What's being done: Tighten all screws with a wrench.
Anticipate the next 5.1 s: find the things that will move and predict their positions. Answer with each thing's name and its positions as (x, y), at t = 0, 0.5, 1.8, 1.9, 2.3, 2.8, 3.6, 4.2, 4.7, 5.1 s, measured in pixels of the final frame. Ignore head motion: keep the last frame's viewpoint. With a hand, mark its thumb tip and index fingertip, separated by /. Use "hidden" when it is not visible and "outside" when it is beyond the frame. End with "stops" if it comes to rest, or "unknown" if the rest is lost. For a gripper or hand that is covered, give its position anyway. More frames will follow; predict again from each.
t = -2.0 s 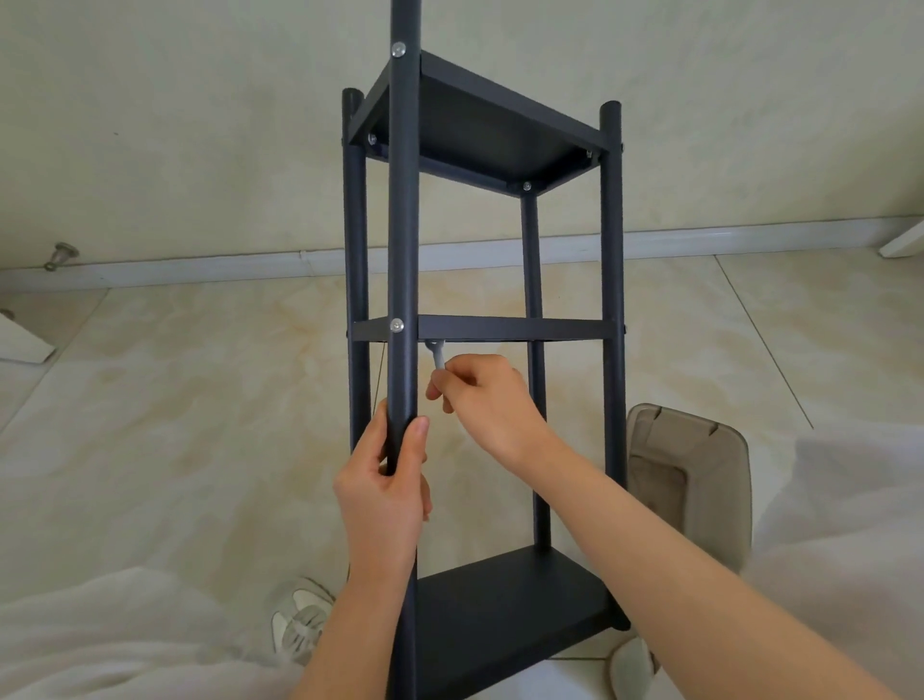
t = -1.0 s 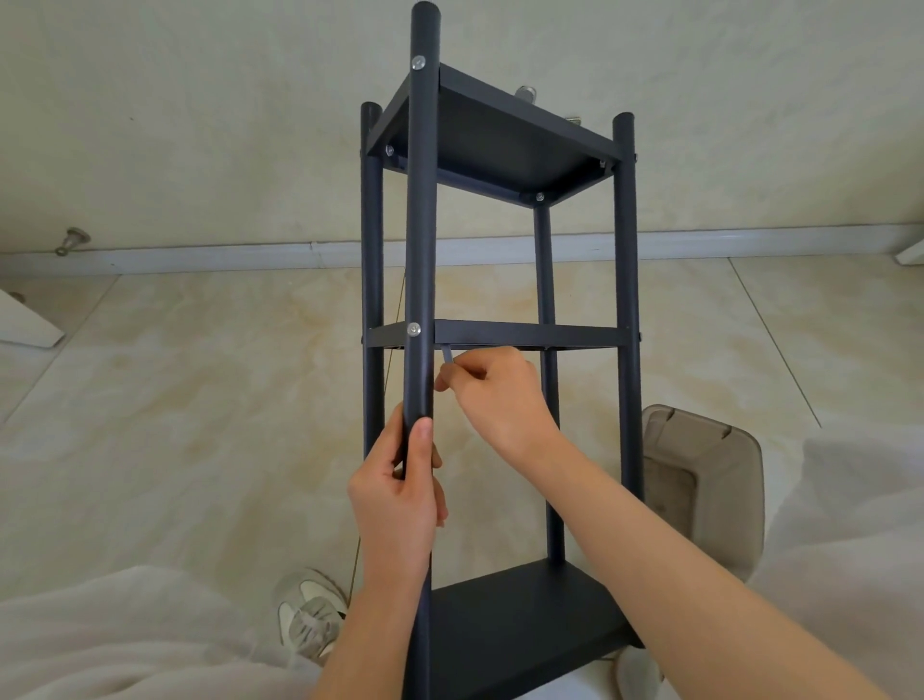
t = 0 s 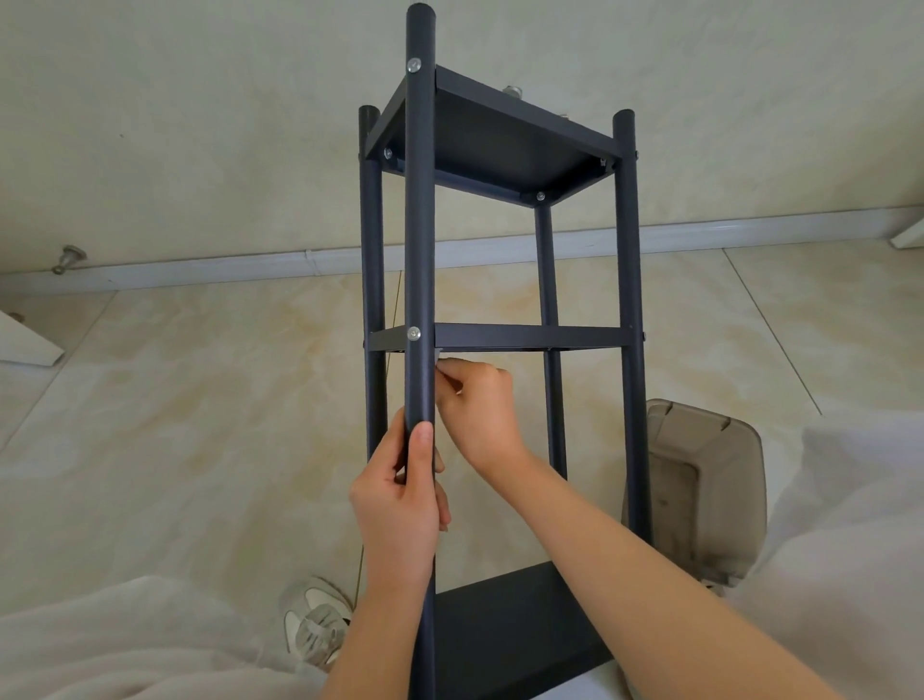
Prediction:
small silver open-end wrench: (439, 359) (439, 366) (441, 381) (440, 378) (439, 364) (437, 364) (443, 376) (435, 367) (440, 363) (493, 387)
right hand: (434, 369)/(431, 394) (443, 373)/(441, 402) (450, 401)/(451, 428) (450, 398)/(447, 425) (446, 374)/(446, 406) (433, 372)/(425, 396) (452, 391)/(454, 418) (437, 377)/(437, 413) (427, 368)/(425, 388) (490, 402)/(483, 417)

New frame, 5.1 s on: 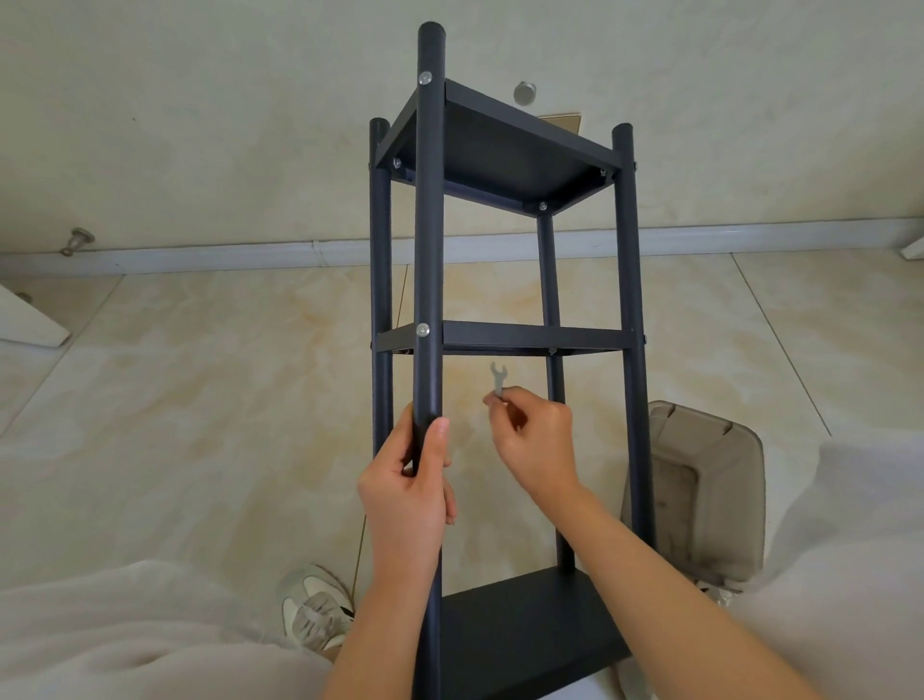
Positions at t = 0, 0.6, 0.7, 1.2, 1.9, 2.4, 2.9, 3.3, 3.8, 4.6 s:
black three-tier metal shelf rack: (500, 338) (505, 335) (505, 335) (503, 338) (474, 310) (482, 307) (502, 300) (513, 305) (507, 311) (498, 306)
small silver open-end wrench: (498, 382) (629, 277) (631, 278) (622, 248) (599, 175) (513, 142) (465, 173) (458, 189) (438, 201) (532, 327)
left hand: (437, 424)/(433, 415) (443, 423)/(432, 405) (443, 424)/(433, 407) (428, 427)/(415, 404) (341, 404)/(352, 426) (337, 406)/(323, 372) (554, 383)/(515, 339) (533, 399)/(499, 354) (528, 402)/(475, 350) (494, 387)/(446, 337)
right hand: (495, 397)/(487, 412) (629, 299)/(605, 301) (627, 300)/(611, 302) (610, 295)/(599, 298) (589, 207)/(575, 224) (504, 181)/(483, 205) (457, 216)/(455, 239) (451, 223)/(430, 233) (433, 234)/(411, 244) (532, 343)/(518, 350)

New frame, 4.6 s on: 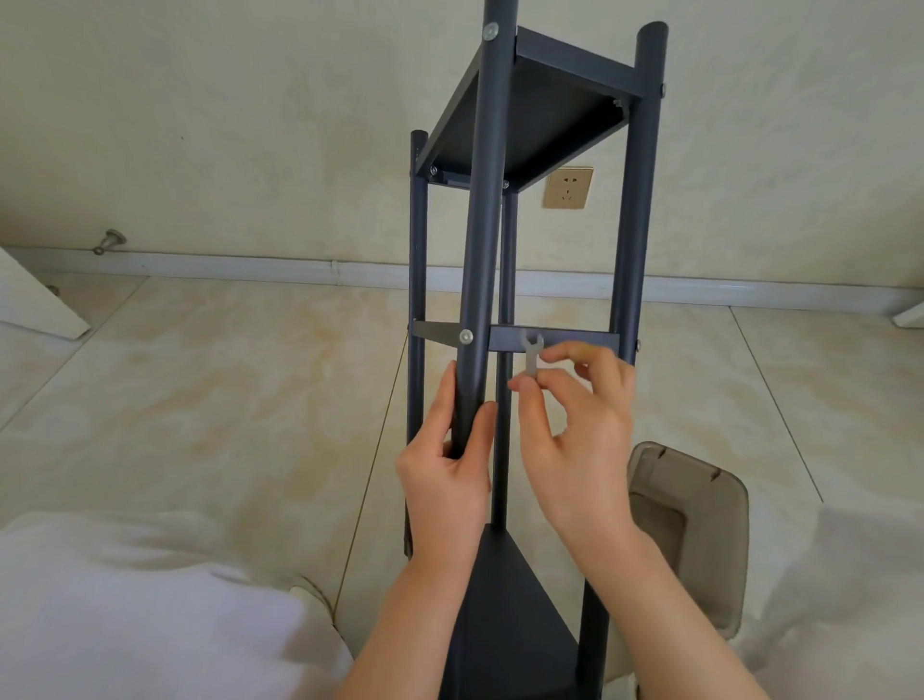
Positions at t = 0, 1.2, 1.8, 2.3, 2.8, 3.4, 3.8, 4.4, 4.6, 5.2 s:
small silver open-end wrench: (531, 359) (495, 364) (481, 365) (475, 357) (476, 359) (486, 367) (482, 362) (474, 373) (481, 371) (481, 366)
left hand: (493, 410)/(453, 361) (480, 405)/(444, 356) (449, 400)/(432, 359) (444, 400)/(430, 361) (448, 400)/(434, 359) (455, 404)/(440, 361) (454, 404)/(440, 363) (447, 402)/(436, 360) (445, 401)/(435, 362) (454, 406)/(441, 364)
right hand: (530, 373)/(518, 379) (494, 374)/(486, 399) (477, 369)/(470, 398) (472, 361)/(473, 392) (471, 365)/(464, 383) (488, 374)/(488, 413) (483, 370)/(479, 405) (478, 389)/(477, 419) (486, 385)/(479, 411) (482, 369)/(480, 404)

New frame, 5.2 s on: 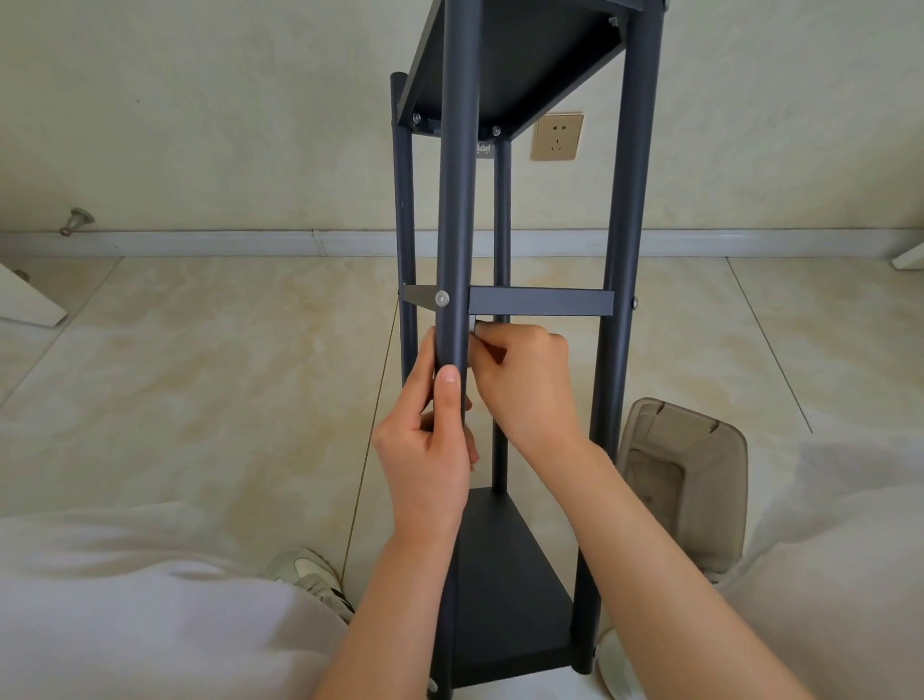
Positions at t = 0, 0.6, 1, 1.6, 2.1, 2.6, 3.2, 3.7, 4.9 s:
black three-tier metal shelf rack: (498, 300) (502, 302) (505, 300) (503, 302) (501, 303) (502, 297) (498, 292) (510, 295) (530, 321)
small silver open-end wrench: (472, 328) (473, 332) (487, 332) (473, 328) (470, 323) (516, 378) (644, 206) (635, 157) (553, 125)
left hand: (445, 369)/(429, 327) (443, 369)/(430, 327) (448, 368)/(436, 322) (445, 368)/(432, 323) (438, 369)/(426, 329) (458, 362)/(433, 317) (476, 374)/(431, 320) (466, 372)/(426, 315) (543, 427)/(507, 367)
right hand: (474, 330)/(472, 367) (468, 342)/(468, 372) (488, 342)/(485, 372) (478, 343)/(476, 379) (460, 330)/(463, 350) (512, 390)/(498, 404) (629, 240)/(619, 255) (614, 189)/(597, 196) (529, 171)/(506, 169)

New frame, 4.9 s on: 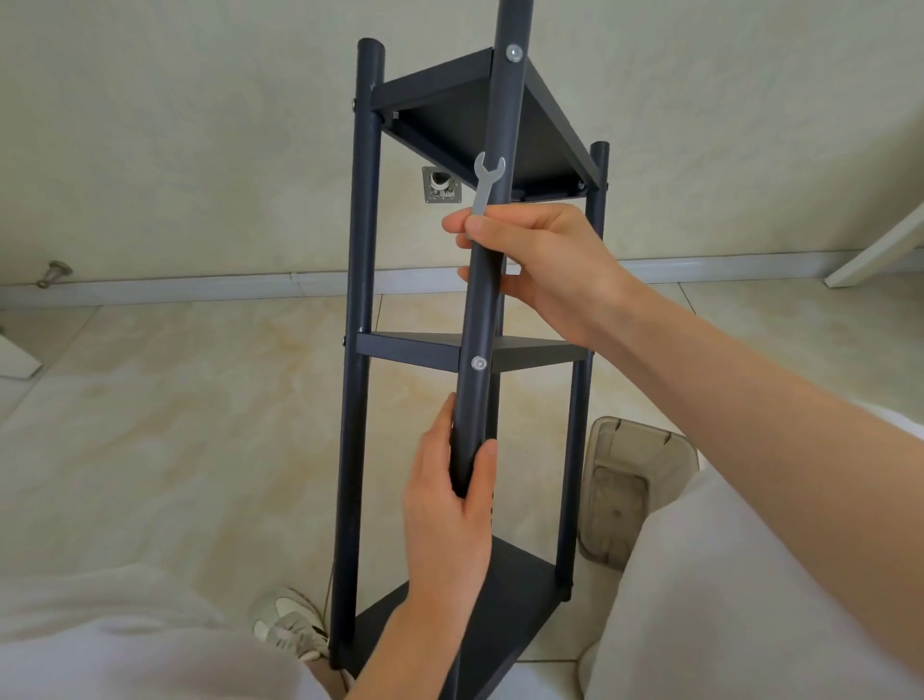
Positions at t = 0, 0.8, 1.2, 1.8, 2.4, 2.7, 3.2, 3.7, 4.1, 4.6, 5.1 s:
black three-tier metal shelf rack: (476, 354) (462, 350) (473, 340) (423, 329) (410, 341) (419, 349) (435, 367) (448, 369) (453, 370) stops
small silver open-end wrench: (482, 193) (461, 206) (493, 270) (465, 367) (400, 381) (403, 386) (401, 394) (404, 393) (407, 388) (420, 397) (415, 393)
left hand: (493, 445)/(462, 394) (476, 437)/(446, 397) (488, 421)/(453, 378) (429, 400)/(393, 363) (375, 408)/(369, 386) (378, 414)/(374, 392) (373, 428)/(377, 406) (383, 428)/(387, 409) (388, 428)/(394, 401) (389, 431)/(397, 417) (388, 430)/(395, 408)
right hand: (467, 229)/(448, 229) (450, 239)/(430, 239) (483, 296)/(466, 306) (464, 385)/(443, 396) (407, 396)/(393, 417) (409, 400)/(391, 422) (409, 403)/(393, 427) (403, 397)/(395, 425) (402, 394)/(395, 415) (426, 409)/(417, 433) (420, 401)/(411, 424)

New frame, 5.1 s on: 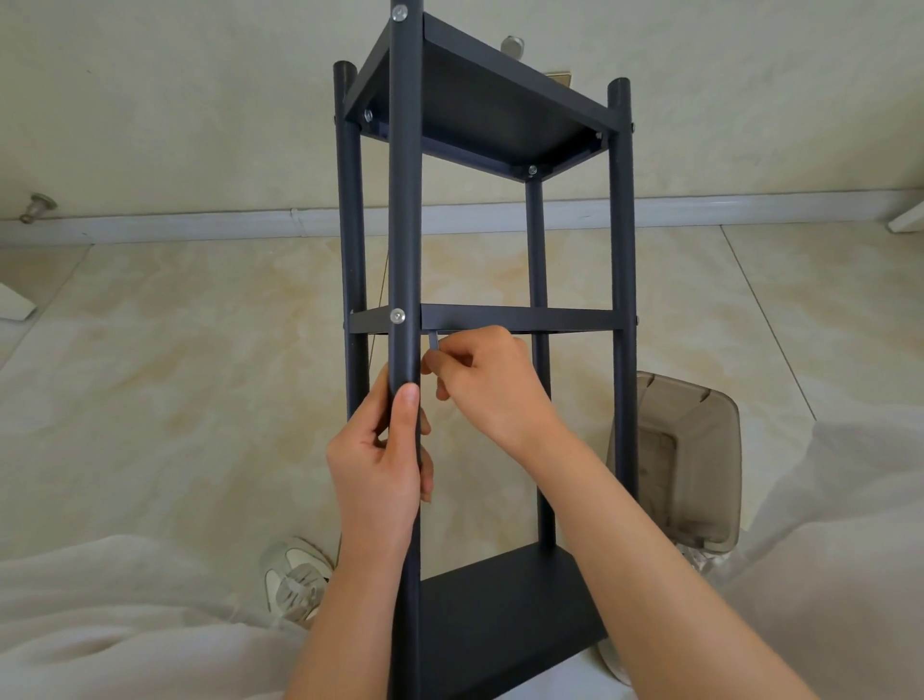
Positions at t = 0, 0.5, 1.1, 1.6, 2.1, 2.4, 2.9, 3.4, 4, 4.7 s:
small silver open-end wrench: (433, 343) (427, 338) (443, 355) (446, 343) (439, 337) (439, 357) (450, 346) (439, 344) (455, 367) (530, 315)
left hand: (402, 387)/(409, 361) (407, 386)/(413, 351) (417, 386)/(422, 351) (416, 388)/(415, 353) (417, 388)/(416, 350) (416, 389)/(415, 350) (415, 389)/(416, 355) (417, 389)/(422, 353) (421, 391)/(421, 375) (398, 393)/(399, 368)
right hand: (439, 354)/(428, 380) (425, 347)/(427, 377) (451, 375)/(451, 407) (449, 350)/(455, 388) (435, 344)/(434, 371) (433, 365)/(431, 395) (455, 360)/(452, 391) (441, 351)/(433, 383) (452, 383)/(442, 407) (601, 261)/(583, 274)

